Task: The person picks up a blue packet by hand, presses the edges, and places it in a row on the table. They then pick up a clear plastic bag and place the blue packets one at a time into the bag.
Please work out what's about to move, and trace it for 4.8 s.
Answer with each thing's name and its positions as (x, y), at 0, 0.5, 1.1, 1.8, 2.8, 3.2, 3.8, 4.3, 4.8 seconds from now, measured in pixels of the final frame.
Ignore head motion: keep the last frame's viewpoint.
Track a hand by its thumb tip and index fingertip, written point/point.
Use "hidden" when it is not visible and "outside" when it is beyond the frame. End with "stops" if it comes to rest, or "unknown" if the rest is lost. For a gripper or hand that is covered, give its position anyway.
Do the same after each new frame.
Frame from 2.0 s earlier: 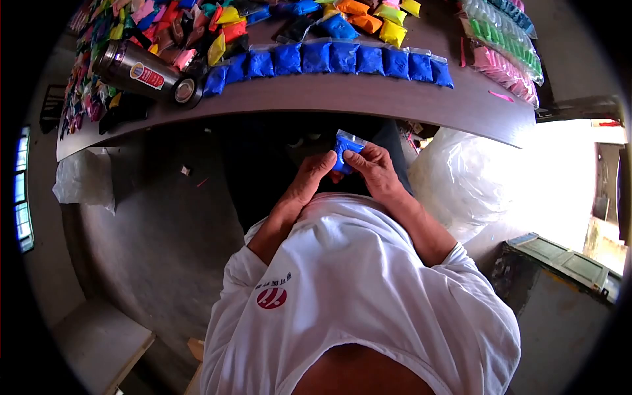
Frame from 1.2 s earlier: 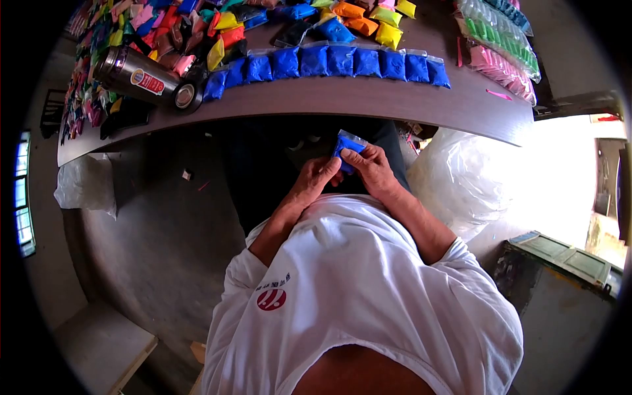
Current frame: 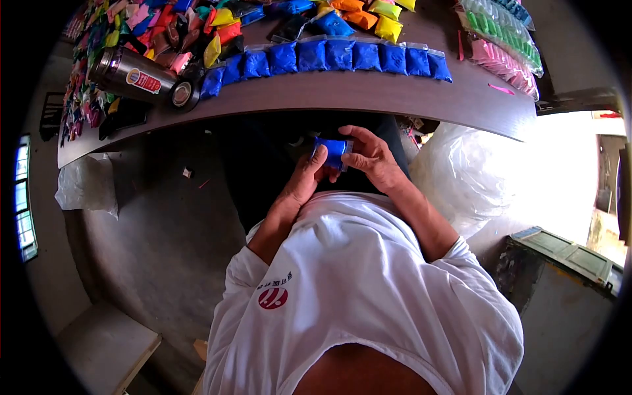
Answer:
left hand: (319, 146)/(337, 156) (334, 158)/(339, 155) (329, 150)/(338, 154) (332, 151)/(336, 157) (338, 155)/(345, 164) stops
right hand: (346, 152)/(341, 143) (350, 152)/(350, 157) (359, 145)/(352, 153) (351, 149)/(351, 154) (357, 147)/(353, 155) (355, 146)/(350, 141) (394, 143)/(392, 140) (368, 166)/(368, 154) (359, 169)/(361, 153)

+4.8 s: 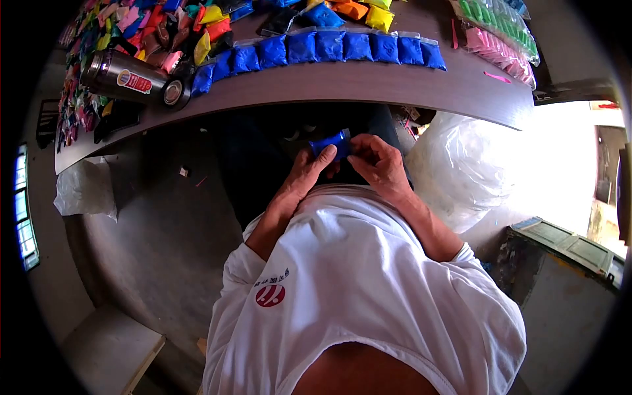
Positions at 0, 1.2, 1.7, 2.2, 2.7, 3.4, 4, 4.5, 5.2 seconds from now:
right hand: (353, 161)/(354, 144) (351, 164)/(353, 154) (352, 163)/(360, 166) (427, 149)/(432, 144) (357, 135)/(347, 146) (355, 153)/(351, 144) (348, 157)/(348, 145) (346, 160)/(345, 146) (351, 154)/(351, 146)

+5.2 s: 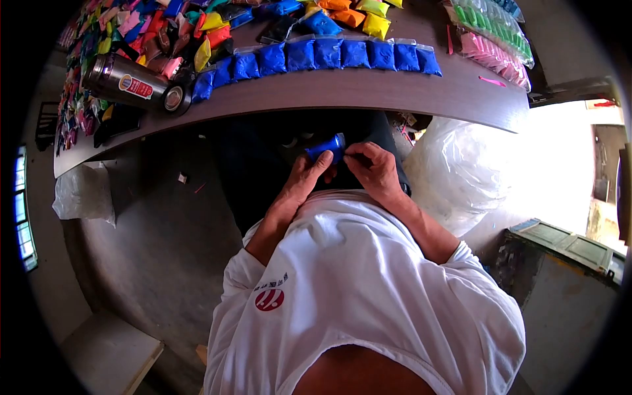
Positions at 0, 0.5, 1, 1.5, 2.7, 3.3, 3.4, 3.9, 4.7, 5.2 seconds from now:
blue packet: (326, 149) (325, 149) (326, 150) (326, 150) (332, 156) (335, 152) (336, 152) (351, 147) (450, 68) (448, 63)
left hand: (331, 152)/(335, 160) (331, 152)/(335, 159) (331, 152)/(333, 162) (332, 152)/(332, 165) (337, 157)/(336, 167) (336, 155)/(338, 171) (337, 155)/(338, 171) (348, 161)/(345, 169) (334, 152)/(335, 170) (331, 150)/(333, 169)
right hand: (349, 159)/(349, 152) (348, 160)/(347, 150) (346, 164)/(348, 151) (347, 162)/(349, 152) (349, 170)/(359, 170) (430, 142)/(425, 141) (394, 150)/(391, 150) (362, 149)/(368, 153) (454, 60)/(459, 49) (437, 63)/(445, 57)

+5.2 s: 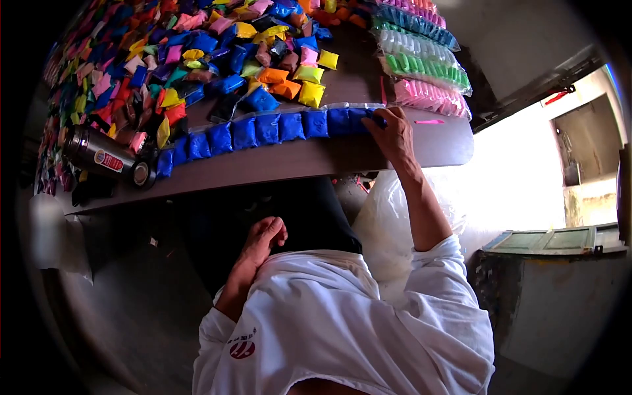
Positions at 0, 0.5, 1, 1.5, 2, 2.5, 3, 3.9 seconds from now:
left hand: (278, 218)/(283, 235) (275, 218)/(282, 233) (276, 220)/(281, 236) (274, 219)/(279, 233) (271, 221)/(275, 236) (267, 218)/(273, 236) (263, 220)/(270, 235) (265, 212)/(272, 227)
right hand: (367, 122)/(375, 113) (355, 118)/(361, 111) (318, 127)/(324, 117) (274, 127)/(275, 116) (255, 131)/(254, 122) (219, 143)/(215, 131) (188, 157)/(188, 146) (279, 30)/(277, 28)

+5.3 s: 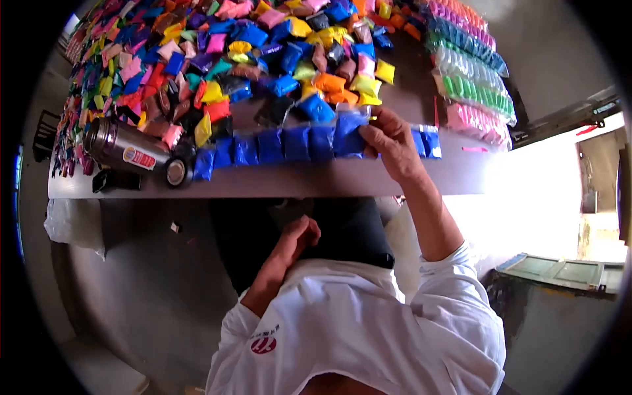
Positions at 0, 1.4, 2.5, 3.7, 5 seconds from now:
blue packet: (351, 132) (342, 241) (455, 170) (448, 147) (351, 243)
left hand: (303, 216)/(314, 230) (346, 249)/(342, 247) (343, 243)/(341, 253) (334, 233)/(335, 248) (351, 247)/(347, 252)
right hand: (363, 126)/(356, 116) (351, 232)/(349, 232) (468, 164)/(462, 168) (448, 155)/(458, 147) (367, 233)/(359, 232)

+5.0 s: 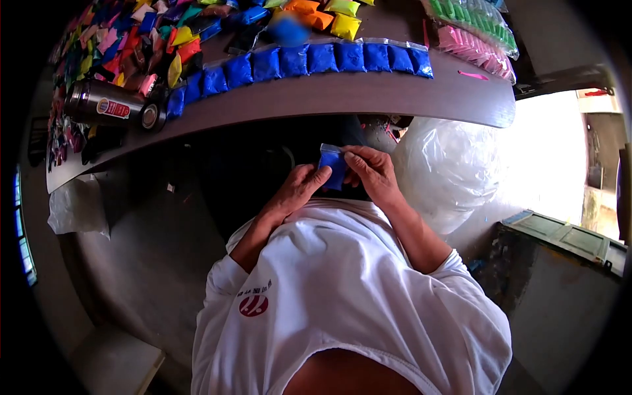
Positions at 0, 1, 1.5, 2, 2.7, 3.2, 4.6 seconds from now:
blue packet: (332, 167) (336, 168) (421, 108) (445, 66) (445, 62) hidden (425, 61)
left hand: (330, 169)/(330, 180) (333, 169)/(329, 178) (330, 170)/(328, 185) (323, 163)/(322, 180) (319, 158)/(320, 177) (315, 157)/(317, 171) (297, 154)/(303, 171)
right hand: (349, 154)/(341, 154) (341, 164)/(336, 163) (433, 106)/(428, 101) (449, 56)/(450, 52) (431, 71)/(438, 63) (408, 58)/(413, 49) (262, 67)/(260, 54)

